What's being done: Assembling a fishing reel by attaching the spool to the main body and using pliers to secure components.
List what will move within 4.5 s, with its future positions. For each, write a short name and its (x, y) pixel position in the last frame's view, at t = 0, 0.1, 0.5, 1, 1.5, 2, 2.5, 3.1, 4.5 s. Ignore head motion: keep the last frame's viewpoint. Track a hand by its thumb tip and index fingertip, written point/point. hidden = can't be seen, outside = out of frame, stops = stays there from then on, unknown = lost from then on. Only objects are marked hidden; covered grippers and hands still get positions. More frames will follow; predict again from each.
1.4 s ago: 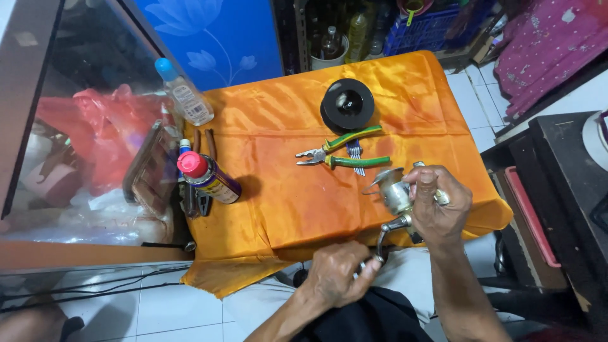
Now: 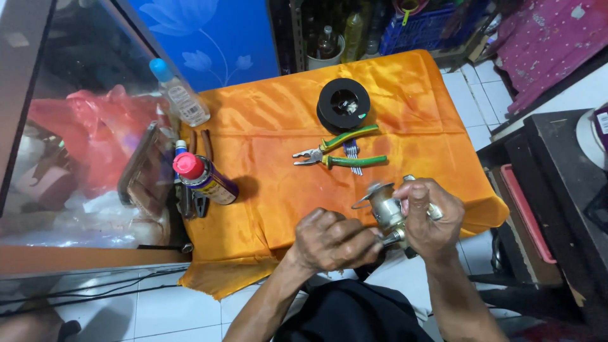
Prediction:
silver spinning fishing reel: (392, 215) (393, 217) (396, 209) (395, 197) (391, 196) (392, 188) (393, 199) (391, 192) (386, 197)
left hand: (381, 243)/(375, 235) (369, 234)/(365, 225) (353, 227)/(349, 217) (389, 280)/(368, 268) (357, 201)/(341, 207) (381, 266)/(367, 257) (353, 197)/(341, 202) (381, 273)/(365, 266) (384, 265)/(363, 257)
right hand: (419, 182)/(394, 197) (420, 185)/(397, 199) (427, 188)/(403, 199) (416, 182)/(400, 185) (412, 185)/(395, 189) (415, 166)/(396, 173) (415, 172)/(394, 186) (414, 161)/(392, 175) (407, 177)/(390, 185)

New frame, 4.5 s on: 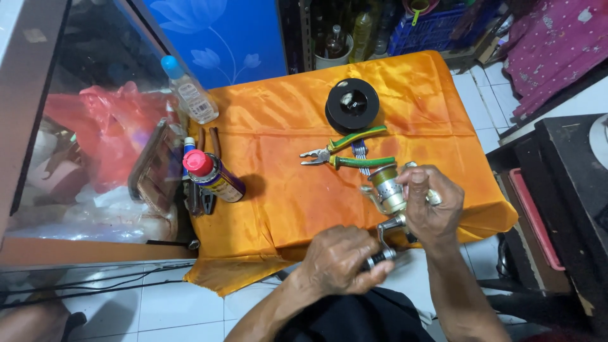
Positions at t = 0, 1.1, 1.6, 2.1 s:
silver spinning fishing reel: (394, 196) (396, 195) (404, 202) (411, 201)
left hand: (392, 264)/(370, 256) (388, 265)/(370, 256) (338, 199)/(353, 202) (366, 174)/(363, 160)
right hand: (417, 176)/(398, 184) (418, 171)/(399, 181) (434, 178)/(408, 191) (452, 176)/(424, 190)

